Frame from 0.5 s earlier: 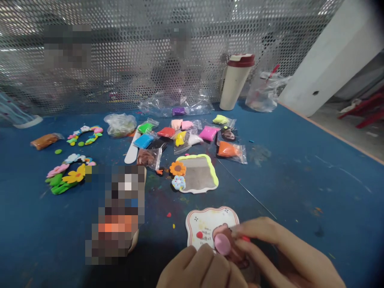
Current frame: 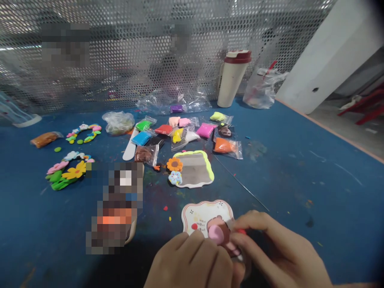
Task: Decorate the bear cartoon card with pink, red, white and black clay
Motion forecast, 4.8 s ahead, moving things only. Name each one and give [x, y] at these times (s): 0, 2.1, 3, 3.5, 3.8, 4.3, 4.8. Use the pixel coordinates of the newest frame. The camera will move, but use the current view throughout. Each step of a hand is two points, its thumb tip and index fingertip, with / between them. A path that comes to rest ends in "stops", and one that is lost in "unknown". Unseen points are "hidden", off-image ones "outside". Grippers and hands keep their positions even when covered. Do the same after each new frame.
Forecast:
right hand: [237, 229]/[231, 234] [234, 239]/[214, 213] [241, 229]/[221, 206] [236, 199]/[233, 202] [224, 204]/[226, 205] [231, 211]/[232, 214] [231, 211]/[231, 217]

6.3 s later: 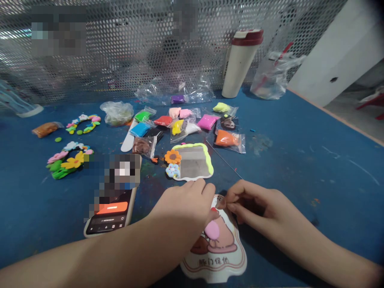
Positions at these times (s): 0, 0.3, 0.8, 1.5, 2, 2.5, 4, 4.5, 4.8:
left hand: [211, 214]/[202, 206] [210, 213]/[201, 206] [211, 214]/[201, 206] [199, 205]/[201, 205] [198, 243]/[215, 217] [227, 283]/[218, 201] [204, 193]/[213, 193] [239, 224]/[232, 225] [240, 225]/[229, 231]
right hand: [229, 206]/[228, 212] [229, 206]/[228, 212] [229, 206]/[229, 213] [236, 206]/[237, 213] [236, 219]/[236, 232] [230, 208]/[223, 208] [221, 205]/[212, 210] [234, 208]/[221, 211] [231, 210]/[220, 205]

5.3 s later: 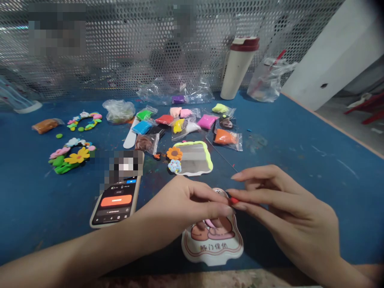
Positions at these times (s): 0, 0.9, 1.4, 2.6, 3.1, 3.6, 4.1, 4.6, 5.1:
small red clay piece: [233, 201] [235, 210] [233, 207] hidden [231, 205] [227, 200] [228, 202] [228, 204] [229, 205]
left hand: [240, 217]/[236, 223] [240, 213]/[235, 224] [239, 208]/[233, 220] [245, 211]/[229, 215] [247, 214]/[232, 219] [235, 195]/[220, 222] [231, 203]/[230, 225] [229, 203]/[231, 223] [233, 200]/[224, 227]
right hand: [237, 197]/[229, 197] [240, 207]/[226, 207] [236, 202]/[228, 199] [241, 203]/[226, 200] [238, 205]/[226, 199] [235, 203]/[227, 199] [240, 207]/[226, 201] stops

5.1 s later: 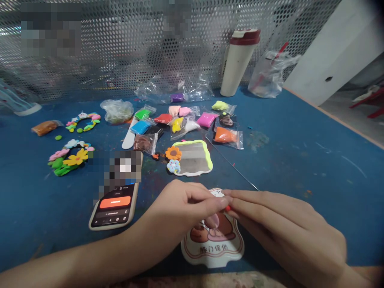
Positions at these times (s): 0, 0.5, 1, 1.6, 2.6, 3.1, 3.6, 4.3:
small red clay piece: [227, 208] [227, 207] [230, 212] [240, 217] [229, 207] [231, 213] [234, 219] [231, 211]
left hand: [232, 202]/[223, 230] [228, 194]/[221, 232] [232, 208]/[228, 229] [233, 195]/[229, 224] [223, 182]/[238, 225] [220, 181]/[240, 220] [223, 183]/[243, 223] [238, 214]/[232, 219]
right hand: [239, 210]/[226, 205] [238, 208]/[225, 207] [237, 207]/[226, 209] [239, 212]/[231, 217] [237, 204]/[226, 204] [237, 210]/[229, 213] [237, 214]/[228, 217] [237, 207]/[224, 204]

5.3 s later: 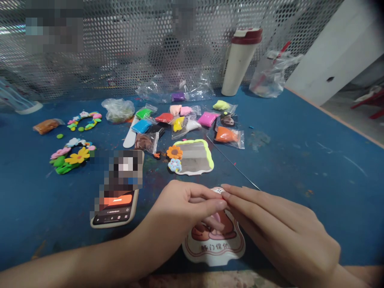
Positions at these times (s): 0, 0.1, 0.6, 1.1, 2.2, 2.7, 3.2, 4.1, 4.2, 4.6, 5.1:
small red clay piece: hidden hidden hidden [229, 202] hidden [231, 212] [233, 211] [235, 209] [237, 208] [234, 210] [233, 208]
left hand: [236, 209]/[232, 207] [236, 209]/[233, 207] [235, 208]/[230, 210] [235, 202]/[237, 212] [242, 207]/[226, 214] [243, 214]/[228, 224] [246, 223]/[229, 215] [253, 230]/[238, 217] [247, 218]/[238, 220] [243, 209]/[231, 220] [239, 210]/[236, 224]
right hand: [239, 210]/[223, 200] [238, 211]/[223, 201] [236, 207]/[223, 200] [238, 203]/[226, 203] [235, 206]/[228, 199] [234, 209]/[226, 206] stops

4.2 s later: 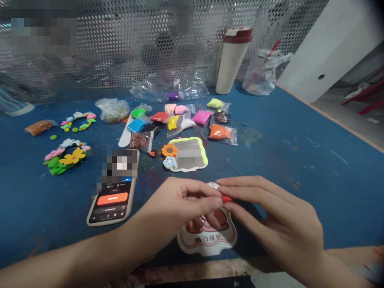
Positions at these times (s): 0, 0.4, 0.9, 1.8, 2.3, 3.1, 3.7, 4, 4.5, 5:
small red clay piece: [226, 199] [223, 202] [223, 199] [222, 196] [221, 193] [218, 193] [216, 193] [218, 193] [222, 196] [223, 197]
left hand: [234, 208]/[227, 211] [231, 200]/[221, 211] [228, 201]/[225, 214] [228, 200]/[222, 212] [228, 197]/[220, 209] [220, 192]/[219, 207] [217, 195]/[213, 206] [220, 194]/[215, 208] [227, 196]/[221, 210] [228, 198]/[222, 208]
right hand: [229, 199]/[220, 197] [225, 199]/[217, 197] [227, 198]/[218, 197] [230, 198]/[223, 197] [229, 198]/[221, 194] [228, 195]/[216, 192] [228, 194]/[216, 191] [226, 195]/[214, 188] [226, 194]/[216, 193] [225, 197]/[216, 191]

